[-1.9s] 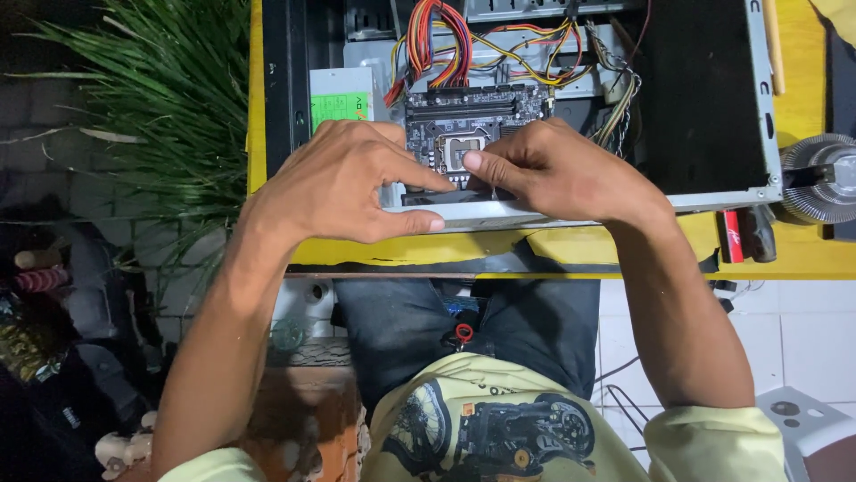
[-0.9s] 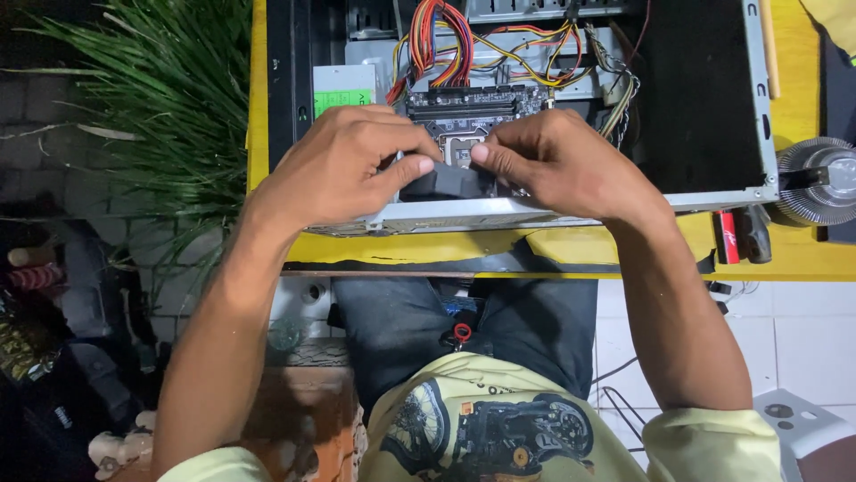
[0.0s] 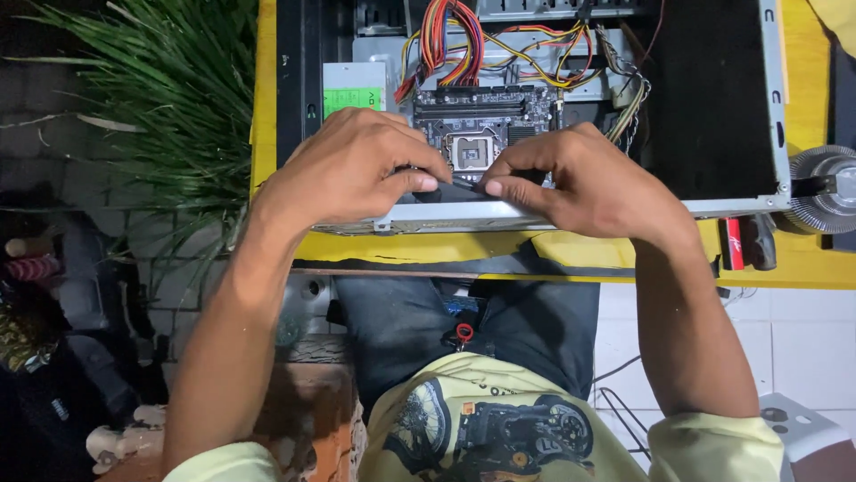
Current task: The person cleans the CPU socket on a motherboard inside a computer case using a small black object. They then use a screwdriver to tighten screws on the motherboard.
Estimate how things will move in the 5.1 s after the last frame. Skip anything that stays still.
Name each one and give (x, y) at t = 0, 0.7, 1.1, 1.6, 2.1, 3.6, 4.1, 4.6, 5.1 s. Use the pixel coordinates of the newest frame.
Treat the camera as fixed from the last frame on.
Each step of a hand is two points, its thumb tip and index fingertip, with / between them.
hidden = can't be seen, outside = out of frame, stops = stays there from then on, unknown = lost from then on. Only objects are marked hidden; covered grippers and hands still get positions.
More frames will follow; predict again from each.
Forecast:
black case fan: (455, 190) (462, 126) (472, 120) (474, 157) (484, 142) (481, 190) (476, 192) (464, 192) (463, 193)
left hand: (431, 184)/(444, 181) (407, 124)/(437, 130) (393, 123)/(435, 132) (430, 138)/(439, 160) (449, 189)/(461, 81) (474, 199)/(488, 191) (470, 188)/(491, 195) (475, 225)/(491, 201) (477, 224)/(483, 210)
right hand: (486, 189)/(487, 189) (505, 172)/(488, 151) (527, 117)/(530, 107) (480, 156)/(481, 94) (509, 156)/(531, 120) (508, 197)/(502, 194) (517, 239)/(499, 196) (518, 236)/(499, 195) (517, 244)/(497, 197)

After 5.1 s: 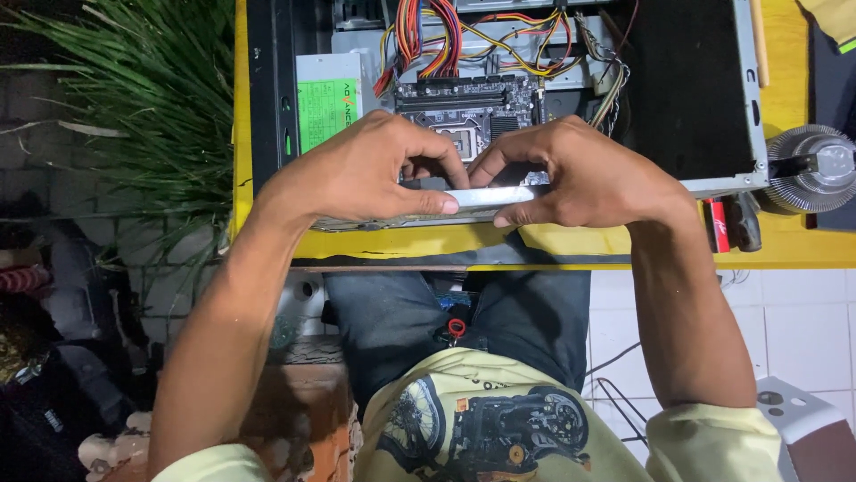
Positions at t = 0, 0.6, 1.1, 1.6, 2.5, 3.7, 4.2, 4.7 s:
black case fan: (441, 182) (439, 183) (438, 184) (440, 184) (441, 184) (521, 155) (515, 155) (432, 173)
left hand: (456, 212)/(462, 198) (455, 212)/(460, 196) (445, 221)/(460, 193) (446, 224)/(460, 177) (449, 224)/(454, 182) unknown
right hand: (497, 231)/(477, 185) (497, 231)/(474, 184) (496, 231)/(474, 187) (497, 229)/(476, 189) (496, 228)/(475, 188) (519, 185)/(523, 200) (522, 185)/(512, 200) (523, 173)/(508, 200)

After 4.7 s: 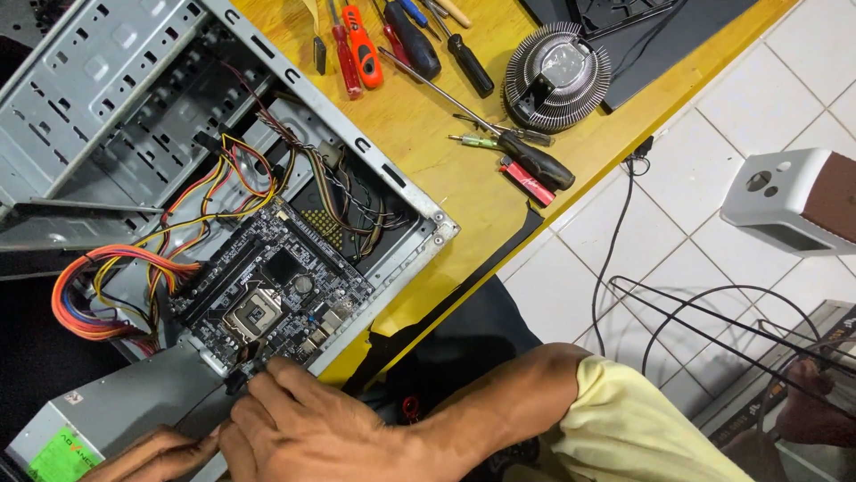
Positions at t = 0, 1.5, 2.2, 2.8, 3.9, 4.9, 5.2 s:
black case fan: (207, 419) (228, 424) stops
left hand: outside/(134, 463) outside/(199, 466) (240, 444)/(240, 446) outside/(239, 441) (225, 452)/(242, 423) (238, 443)/(229, 449) (236, 445)/(224, 453)
right hand: (225, 429)/(254, 434) (500, 190)/(492, 188) (490, 156)/(495, 139) (487, 139)/(492, 129) (546, 152)/(556, 135) (500, 161)/(506, 155) (484, 146)/(494, 139)

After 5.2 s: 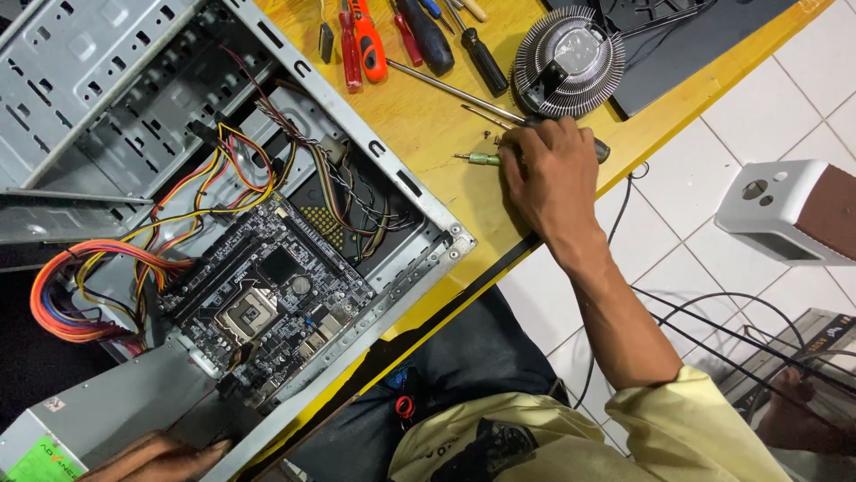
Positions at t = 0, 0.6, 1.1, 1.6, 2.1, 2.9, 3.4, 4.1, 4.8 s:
black case fan: (214, 423) (216, 420) (215, 429) (195, 478) outside outside outside (198, 470) (194, 466)
small metal screw: hidden hidden hidden (522, 207) (300, 430) outside (441, 318) (507, 149) (391, 328)
left hand: (228, 444)/(216, 452) outside/(226, 438) outside/(235, 449) outside/(231, 458) outside/(221, 469) outside outside/(218, 481) outside/(225, 461) outside/(228, 454)
right hand: (501, 146)/(511, 139) (511, 138)/(522, 151) (519, 159)/(520, 156) (518, 208)/(534, 207) (300, 426)/(317, 420) outside (445, 313)/(459, 330) (503, 155)/(512, 139) (520, 188)/(513, 194)

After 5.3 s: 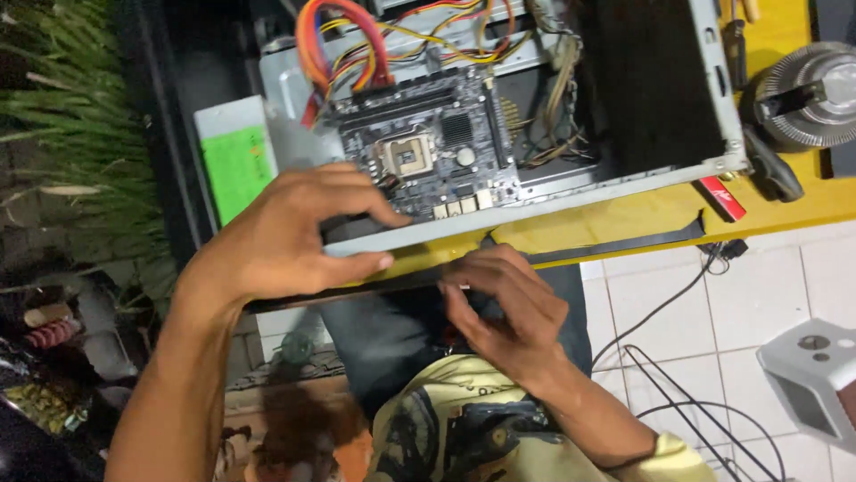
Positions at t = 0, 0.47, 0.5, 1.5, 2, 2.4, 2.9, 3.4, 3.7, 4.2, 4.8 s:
black case fan: (358, 229) (355, 230) (354, 231) (351, 232) (350, 232) (349, 233) (351, 233) (358, 228) (366, 222) (393, 203) (340, 231)
long screwdriver with black handle: (760, 153) (760, 153) (760, 153) (760, 153) (760, 153) (760, 153) (760, 153) (760, 153) (760, 153) (746, 104) (739, 103)
small metal screw: (443, 280) (412, 262) (412, 262) (398, 255) (400, 255) (402, 254) (407, 255) hidden hidden hidden hidden
left hand: (393, 261)/(398, 232) (386, 266)/(398, 233) (385, 266)/(398, 233) (383, 268)/(393, 233) (382, 266)/(393, 240) (381, 265)/(393, 238) (384, 265)/(392, 237) (395, 262)/(396, 231) (388, 265)/(389, 233) (393, 262)/(399, 236) (332, 262)/(341, 255)
right hand: (443, 284)/(449, 279) (415, 265)/(422, 267) (415, 265)/(422, 267) (397, 249)/(418, 259) (406, 253)/(415, 255) (404, 244)/(419, 254) (408, 251)/(423, 258) (606, 236)/(610, 240) (720, 183)/(720, 184) (717, 85)/(729, 79) (736, 77)/(731, 80)

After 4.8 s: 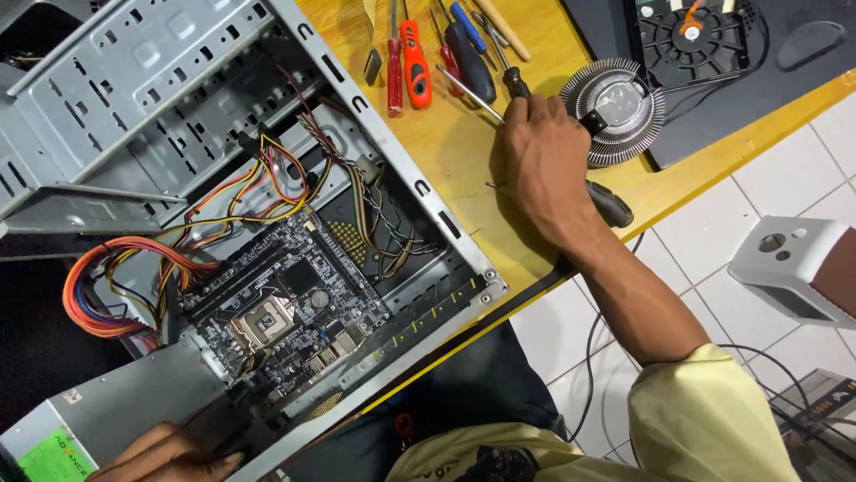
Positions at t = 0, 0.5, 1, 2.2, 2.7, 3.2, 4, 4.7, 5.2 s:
black case fan: (225, 428) (219, 441) outside (192, 481) outside outside outside outside outside
long screwdriver with black handle: (538, 150) (526, 171) (378, 343) outside outside outside outside outside outside
left hand: (226, 466)/(233, 454) outside/(240, 467) outside outside/(222, 475) outside outside outside outside outside
right hand: (523, 131)/(519, 136) (538, 129)/(536, 136) (526, 166)/(531, 182) outside outside outside outside stops

